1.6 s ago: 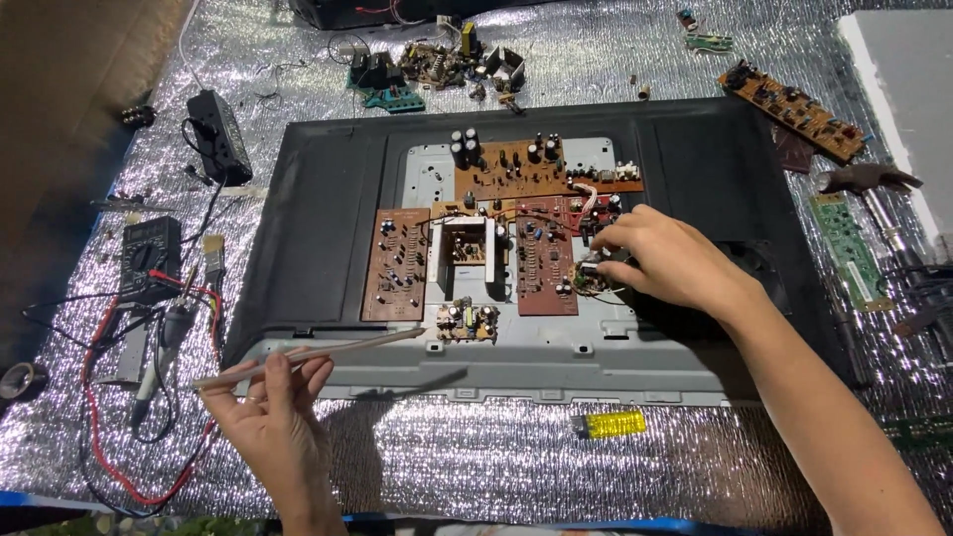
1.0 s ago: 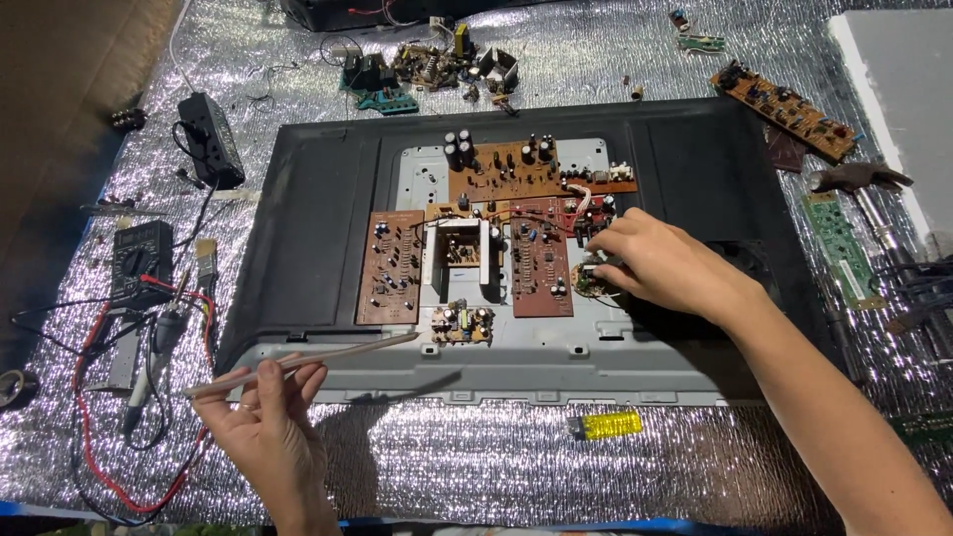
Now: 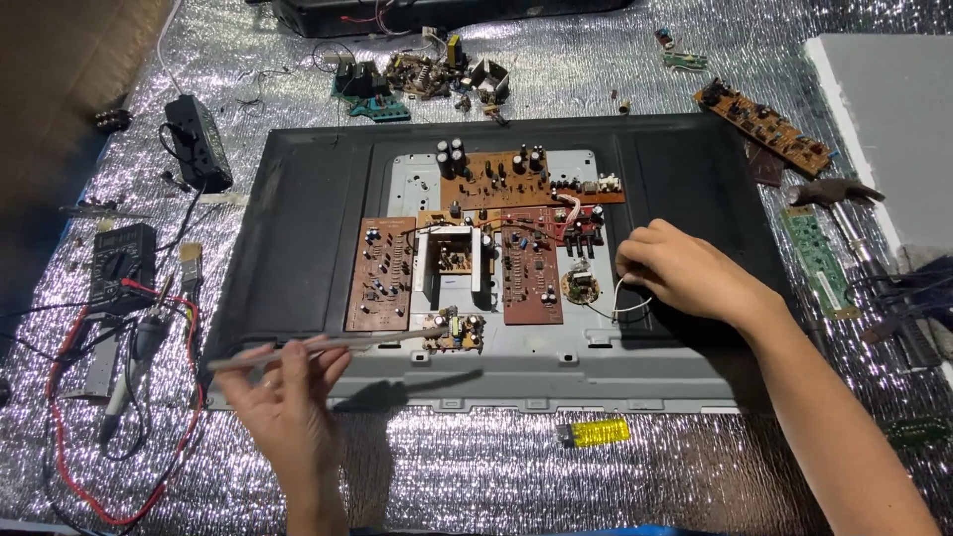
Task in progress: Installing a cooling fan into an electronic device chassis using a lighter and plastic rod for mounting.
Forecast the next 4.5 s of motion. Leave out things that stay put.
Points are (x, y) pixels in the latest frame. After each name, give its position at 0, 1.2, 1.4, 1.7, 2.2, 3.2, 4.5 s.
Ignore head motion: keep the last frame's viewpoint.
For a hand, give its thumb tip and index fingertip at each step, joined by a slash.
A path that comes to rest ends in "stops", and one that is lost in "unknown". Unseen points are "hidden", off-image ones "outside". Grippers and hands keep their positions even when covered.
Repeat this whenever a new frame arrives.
translucent plastic glue rod: (325, 345) (477, 258) (473, 263) (482, 278) (458, 269) (474, 264) (511, 237)
yellow lighter: (594, 433) (594, 433) (594, 433) (590, 435) (603, 448) (607, 425) (660, 274)
thin white wire: (646, 302) (638, 267) stops
left hand: (291, 343)/(263, 346) (448, 249)/(429, 245) (444, 257)/(422, 247) (453, 270)/(431, 256) (440, 267)/(415, 254) (447, 257)/(429, 251) (503, 229)/(478, 222)
right hand: (635, 283)/(634, 278) (663, 321)/(656, 296) (608, 439)/(600, 394) (592, 457)/(584, 417) (607, 464)/(602, 449) (616, 420)/(611, 405) (643, 264)/(651, 297)

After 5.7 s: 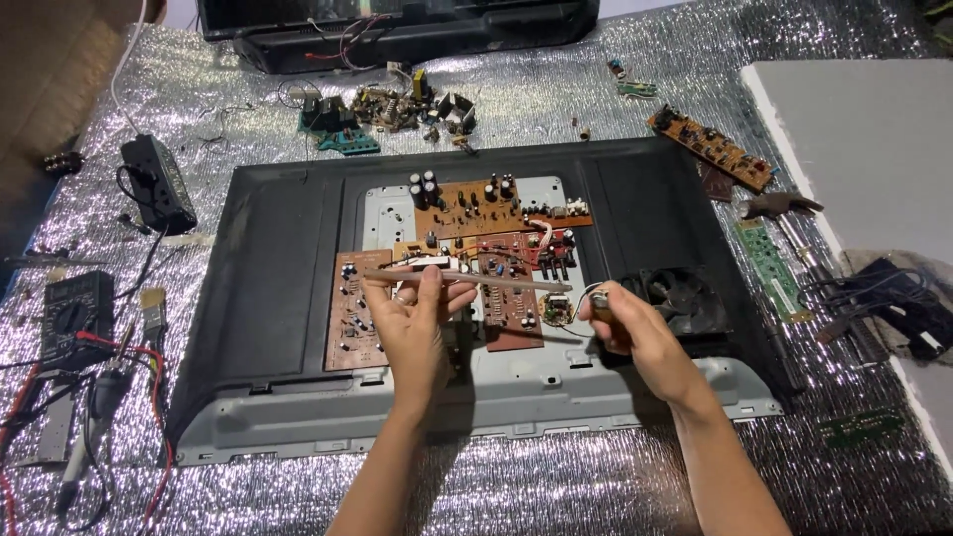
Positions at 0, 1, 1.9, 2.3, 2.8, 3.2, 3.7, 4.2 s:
translucent plastic glue rod: (459, 277) (438, 276) (421, 273) (418, 272) (405, 269) (398, 266) stops
yellow lighter: (603, 308) (646, 314) (623, 316) (576, 301) (589, 292) (576, 298) (647, 291) (631, 341)
small round circuit board: (555, 308) (555, 308) (555, 308) (557, 310) (562, 312) (562, 308) (621, 348) (592, 342)
left hand: (427, 269)/(407, 270) (405, 269)/(381, 273) (383, 264)/(360, 271) (379, 263)/(355, 269) (363, 259)/(343, 268) (355, 258)/(336, 267) (351, 258)/(332, 267) (351, 266)/(331, 269)
right hand: (617, 287)/(589, 324) (643, 307)/(618, 310) (628, 331)/(610, 310) (565, 318)/(569, 289) (585, 313)/(569, 281) (580, 317)/(567, 291) (650, 302)/(626, 278) (625, 362)/(621, 327)

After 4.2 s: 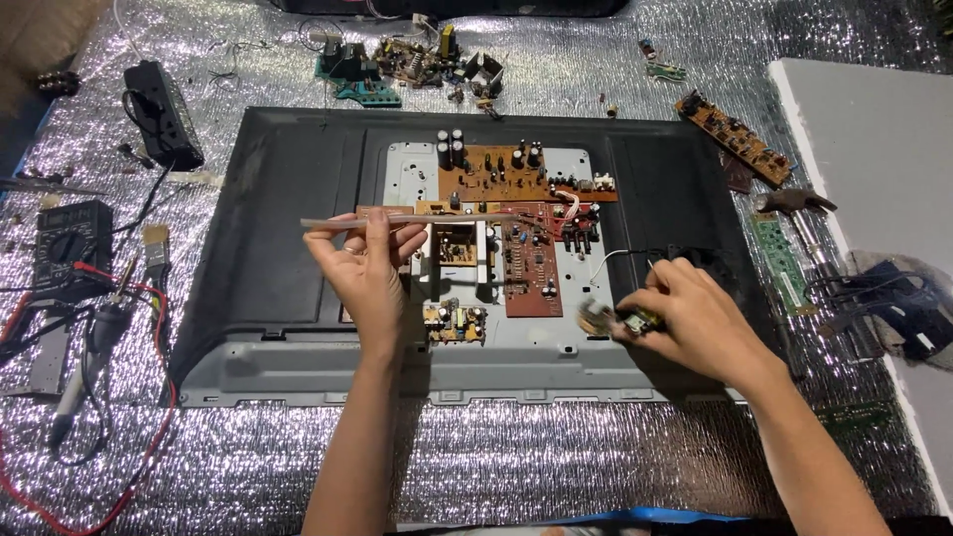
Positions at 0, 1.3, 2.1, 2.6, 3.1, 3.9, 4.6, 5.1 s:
translucent plastic glue rod: (417, 219) (402, 218) (422, 223) (421, 223) (420, 222) (408, 207) (473, 211) (464, 228)
yellow lighter: (637, 320) (635, 275) (608, 258) (617, 301) (612, 310) (636, 288) (674, 308) (741, 302)
small round circuit board: (599, 319) (582, 307) (582, 307) (581, 306) (589, 313) (557, 304) stops
thin white wire: (634, 256) (635, 304) (626, 296) hidden hidden (642, 268) stops
left hand: (376, 215)/(352, 217) (356, 205)/(333, 216) (390, 213)/(364, 217) (386, 211)/(357, 215) (381, 213)/(352, 217) (386, 202)/(353, 206) (444, 208)/(410, 202) (442, 226)/(417, 217)
right hand: (629, 340)/(628, 306) (637, 286)/(621, 263) (622, 270)/(612, 250) (581, 313)/(590, 274) (579, 319)/(577, 296) (609, 300)/(630, 261) (660, 305)/(674, 277) (722, 286)/(747, 282)

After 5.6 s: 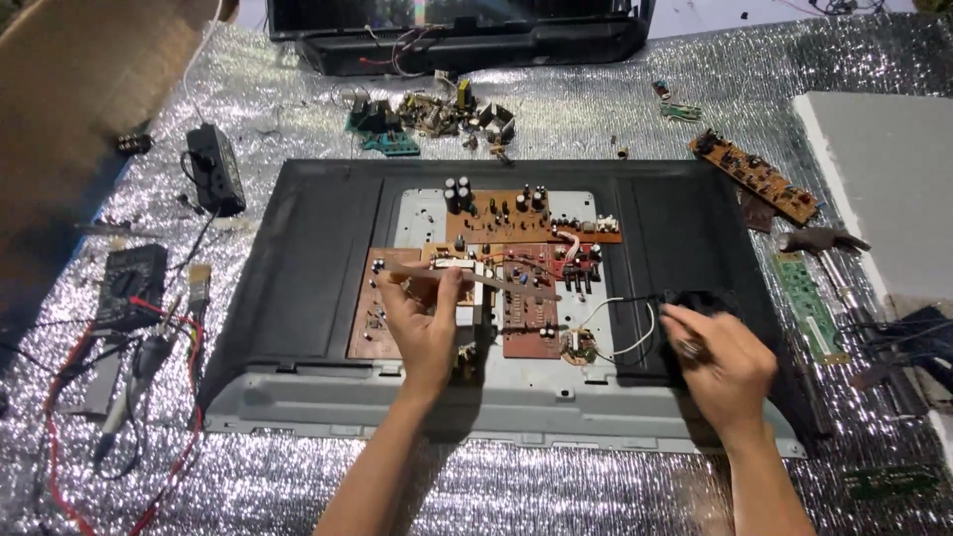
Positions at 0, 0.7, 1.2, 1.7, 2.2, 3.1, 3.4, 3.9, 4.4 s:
translucent plastic glue rod: (474, 277) (431, 276) (413, 276) (445, 286) (470, 286) (499, 285) (518, 276) (530, 258) (494, 267)
yellow lighter: (692, 350) (603, 346) (645, 296) (633, 292) (639, 286) (634, 281) (631, 281) (633, 283) (633, 312)
thin white wire: (652, 317) (649, 320) (646, 323) (646, 349) stops
left hand: (457, 275)/(431, 267) (409, 268)/(383, 274) (391, 266)/(367, 273) (450, 279)/(427, 280) (461, 282)/(437, 285) (489, 286)/(467, 294) (507, 276)/(485, 282) (517, 256)/(494, 262) (463, 267)/(442, 277)
right hand: (669, 324)/(672, 309) (605, 360)/(590, 334) (655, 310)/(639, 291) (640, 304)/(628, 285) (633, 294)/(623, 280) (640, 283)/(625, 266) (640, 282)/(625, 266) (630, 280)/(629, 270) (655, 278)/(622, 286)

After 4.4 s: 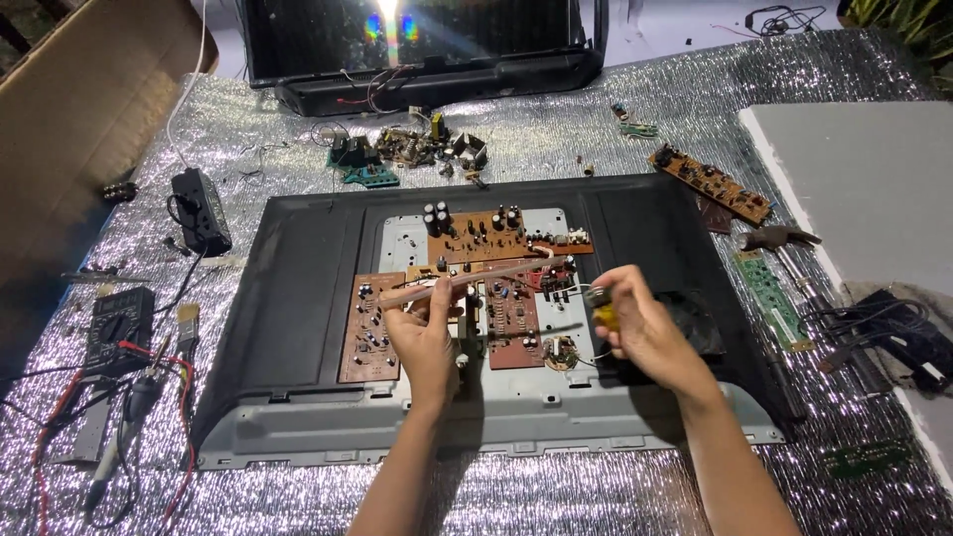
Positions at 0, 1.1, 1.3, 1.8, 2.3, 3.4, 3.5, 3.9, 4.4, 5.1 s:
translucent plastic glue rod: (471, 277) (495, 286) (494, 286) (490, 286) (490, 286) (490, 285) (489, 285) (489, 285) (485, 281) (508, 263)
yellow lighter: (603, 311) (606, 301) (605, 301) (604, 300) (603, 297) (603, 298) (603, 298) (603, 298) (609, 292) (577, 498)
left hand: (442, 279)/(423, 289) (463, 286)/(442, 293) (463, 286)/(442, 292) (461, 282)/(438, 290) (459, 282)/(436, 291) (458, 285)/(437, 293) (458, 284)/(437, 292) (459, 283)/(435, 291) (460, 281)/(437, 289) (504, 260)/(484, 257)
right hand: (618, 277)/(592, 289) (605, 271)/(593, 307) (606, 276)/(593, 312) (603, 274)/(590, 310) (605, 272)/(594, 306) (603, 273)/(589, 307) (605, 271)/(590, 305) (601, 272)/(589, 308) (612, 265)/(597, 305) (564, 519)/(564, 504)

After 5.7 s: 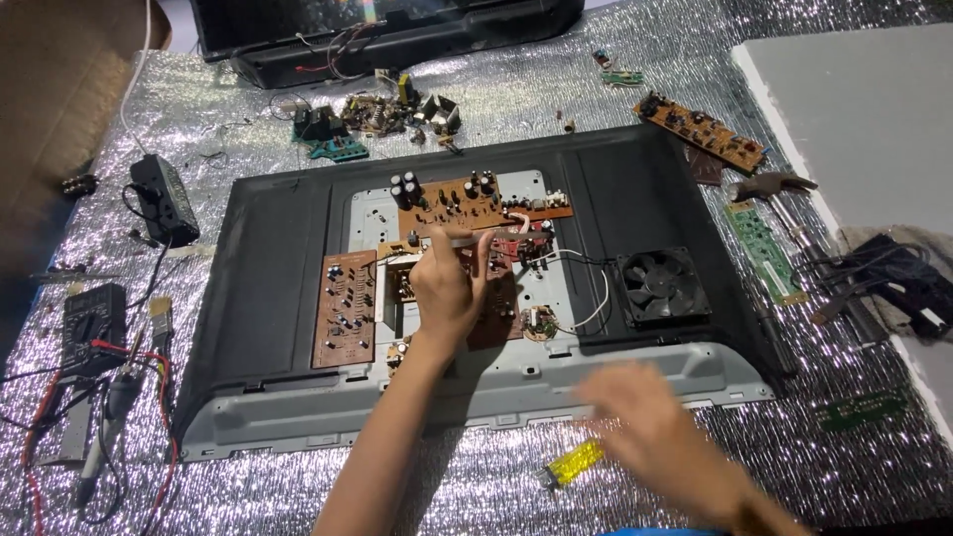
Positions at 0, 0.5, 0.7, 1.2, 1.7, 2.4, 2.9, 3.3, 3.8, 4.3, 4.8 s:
translucent plastic glue rod: (494, 237) (488, 240) (489, 242) (481, 249) (459, 254) (495, 197) (487, 206) (481, 212) (468, 218) (518, 200) (512, 194)
left hand: (487, 229)/(466, 232) (491, 240)/(470, 244) (488, 242)/(469, 245) (483, 249)/(464, 256) (453, 252)/(434, 257) (465, 210)/(464, 215) (464, 217)/(448, 231) (457, 223)/(443, 237) (443, 229)/(429, 242) (495, 207)/(478, 219) (489, 204)/(475, 217)
right hand: (591, 422)/(569, 396) (569, 219)/(542, 212) (567, 224)/(547, 221) (541, 221)/(536, 216) (541, 222)/(537, 219) (564, 262)/(566, 257) (564, 235)/(568, 240) (567, 235)/(571, 239) (567, 234)/(578, 244) (562, 235)/(581, 247) (567, 233)/(576, 230)

